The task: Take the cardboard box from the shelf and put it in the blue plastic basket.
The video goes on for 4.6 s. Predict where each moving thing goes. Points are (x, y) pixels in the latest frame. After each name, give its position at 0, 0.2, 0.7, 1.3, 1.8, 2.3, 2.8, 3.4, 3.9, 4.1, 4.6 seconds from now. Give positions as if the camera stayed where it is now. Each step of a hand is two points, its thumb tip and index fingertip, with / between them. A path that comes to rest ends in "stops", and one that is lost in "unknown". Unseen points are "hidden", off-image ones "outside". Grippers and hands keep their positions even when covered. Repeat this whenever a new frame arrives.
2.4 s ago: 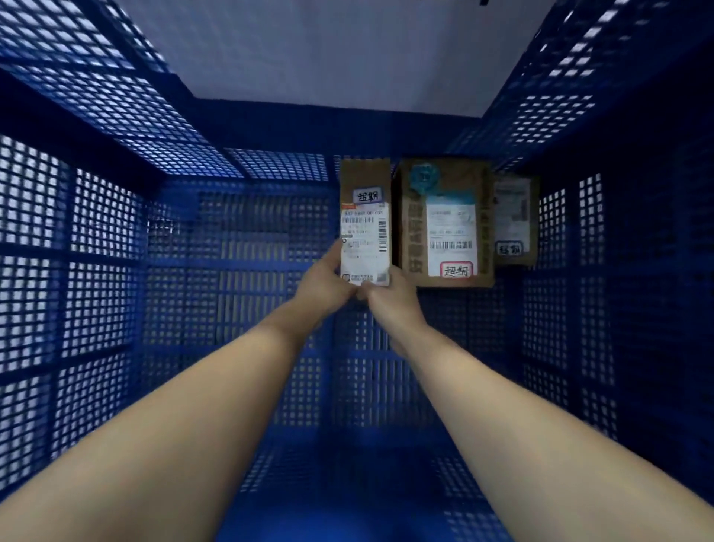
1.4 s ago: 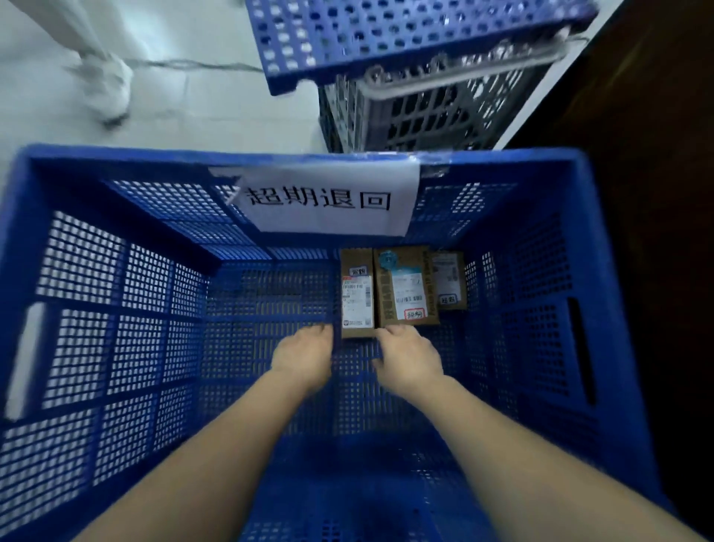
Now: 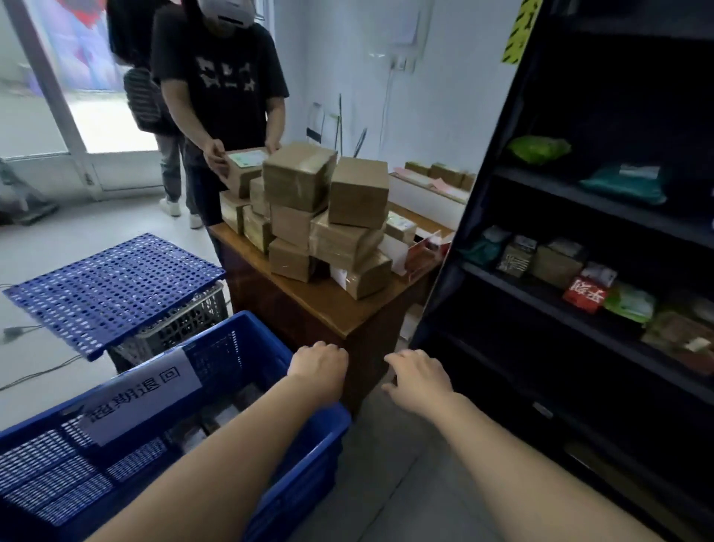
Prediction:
left hand: (337, 375)/(341, 359) (422, 365)/(425, 342) (665, 375)/(655, 350) outside outside outside outside outside outside outside outside
right hand: (381, 382)/(386, 356) (469, 379)/(473, 352) outside outside outside outside outside outside outside outside outside

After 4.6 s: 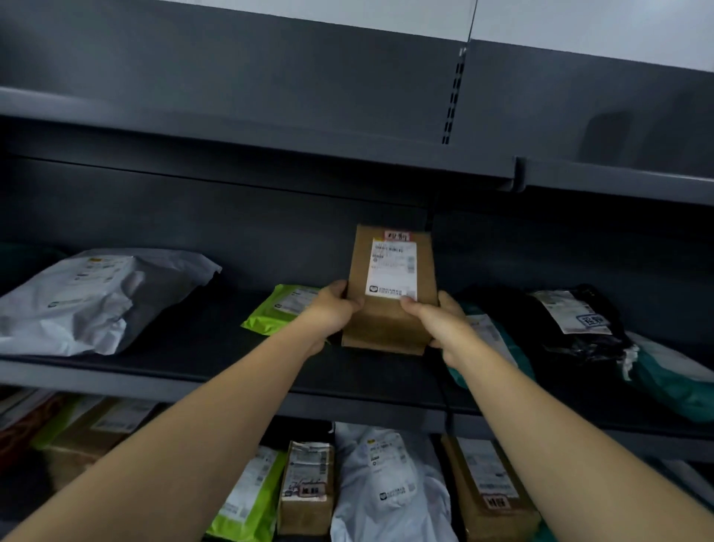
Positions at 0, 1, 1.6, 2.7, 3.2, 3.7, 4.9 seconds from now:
wide brown cardboard box: (390, 287) (48, 295) hidden hidden hidden hidden hidden
left hand: (360, 298)/(354, 284) outside unknown
right hand: (401, 296)/(416, 294) (67, 356)/(122, 288) unknown

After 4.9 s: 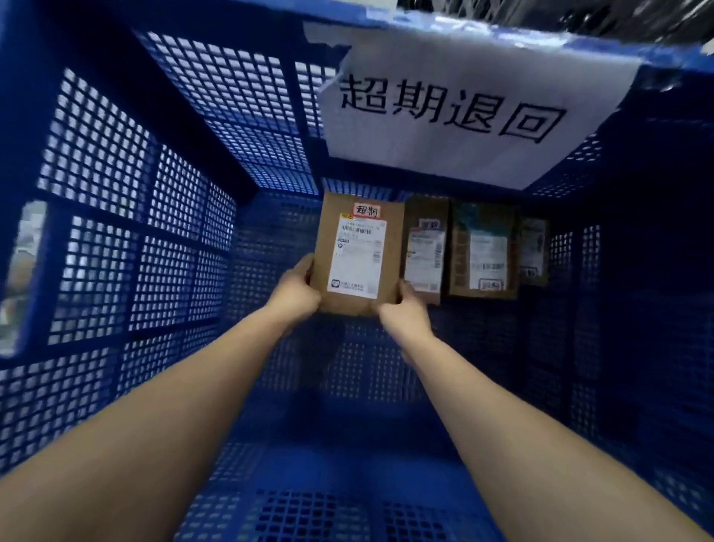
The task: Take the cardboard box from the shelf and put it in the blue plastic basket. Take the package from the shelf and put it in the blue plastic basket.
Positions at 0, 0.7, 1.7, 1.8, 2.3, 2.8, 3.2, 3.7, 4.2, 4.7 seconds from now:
wide brown cardboard box: (358, 254) (368, 240) (373, 241) (373, 241) (373, 241) (373, 241) hidden hidden hidden hidden
left hand: (326, 293)/(325, 256) (345, 278)/(345, 259) (355, 284)/(344, 255) (361, 285)/(353, 249) (443, 337)/(469, 236) unknown
right hand: (373, 293)/(380, 278) (365, 288)/(378, 283) (412, 293)/(425, 278) (429, 294)/(442, 273) outside unknown

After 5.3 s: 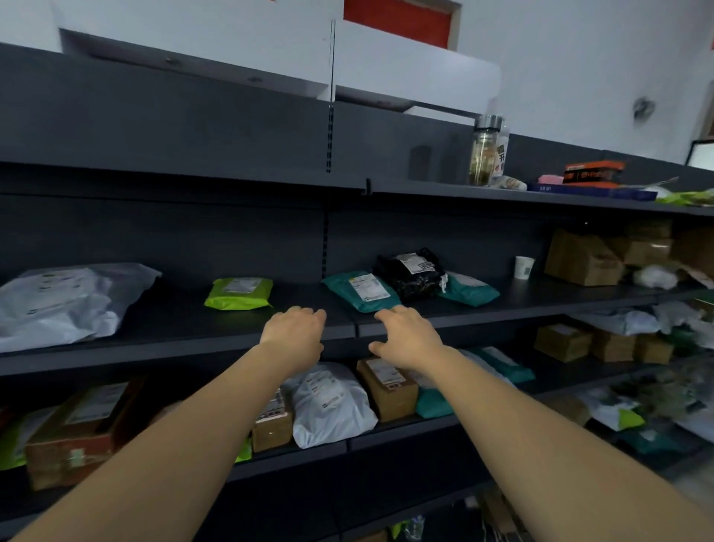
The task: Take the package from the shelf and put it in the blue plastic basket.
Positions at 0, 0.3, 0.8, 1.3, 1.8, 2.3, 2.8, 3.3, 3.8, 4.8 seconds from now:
black plastic package: (411, 274) (411, 274) (411, 274) (411, 274) (411, 274) (409, 277) (390, 252) (333, 257) (181, 328) hidden
left hand: (323, 340)/(320, 317) (351, 324)/(345, 304) (356, 293)/(345, 290) (346, 295)/(341, 289) (354, 287)/(340, 282) (405, 275)/(391, 273) (383, 268)/(377, 256) (328, 280)/(320, 262) (172, 380)/(136, 357) unknown
right hand: (368, 341)/(377, 310) (388, 323)/(395, 304) (378, 294)/(386, 295) (366, 300)/(366, 293) (381, 268)/(380, 261) (427, 277)/(435, 271) (412, 269)/(413, 251) (363, 274)/(359, 250) (235, 355)/(222, 313) unknown

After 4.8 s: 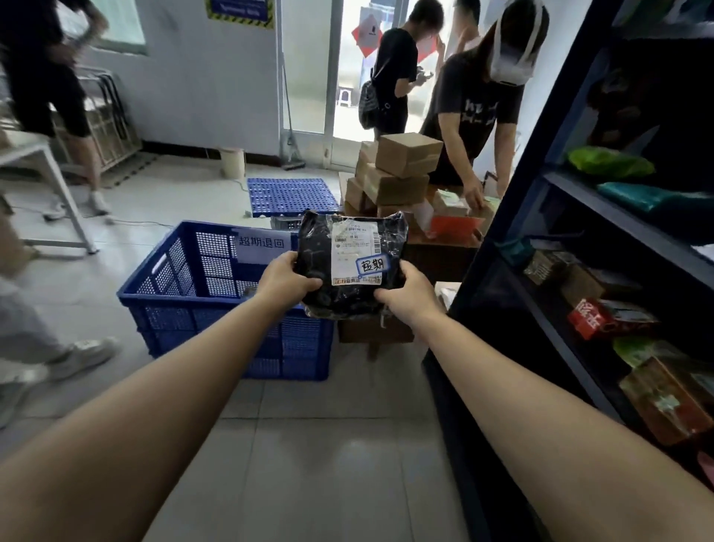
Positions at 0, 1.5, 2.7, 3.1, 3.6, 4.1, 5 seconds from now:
black plastic package: (350, 264) (219, 202) (209, 239) (214, 269) (218, 291) (223, 297) (210, 247)
left hand: (320, 283)/(309, 262) (203, 211)/(200, 206) (196, 247)/(192, 244) (201, 278)/(198, 275) (207, 299)/(205, 298) (212, 311)/(206, 302) (223, 249)/(230, 243)
right hand: (376, 291)/(383, 268) (235, 212)/(239, 208) (217, 246)/(224, 247) (221, 275)/(226, 276) (222, 298)/(227, 298) (223, 308)/(238, 306) (245, 247)/(253, 244)

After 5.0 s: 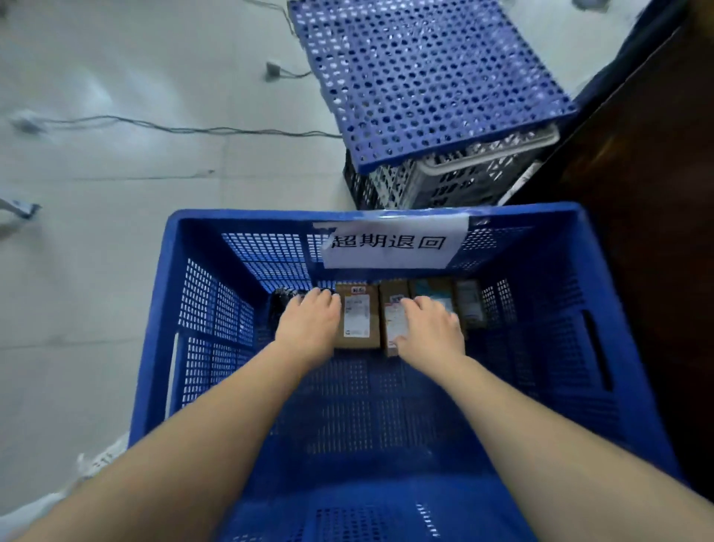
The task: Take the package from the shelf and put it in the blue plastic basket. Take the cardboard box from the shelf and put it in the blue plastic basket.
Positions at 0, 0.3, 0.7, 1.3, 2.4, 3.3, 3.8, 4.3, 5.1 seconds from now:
left hand: (326, 329)/(335, 295) (376, 319)/(396, 283) (665, 411)/outside unknown
right hand: (394, 331)/(402, 300) (464, 341)/(483, 303) outside unknown

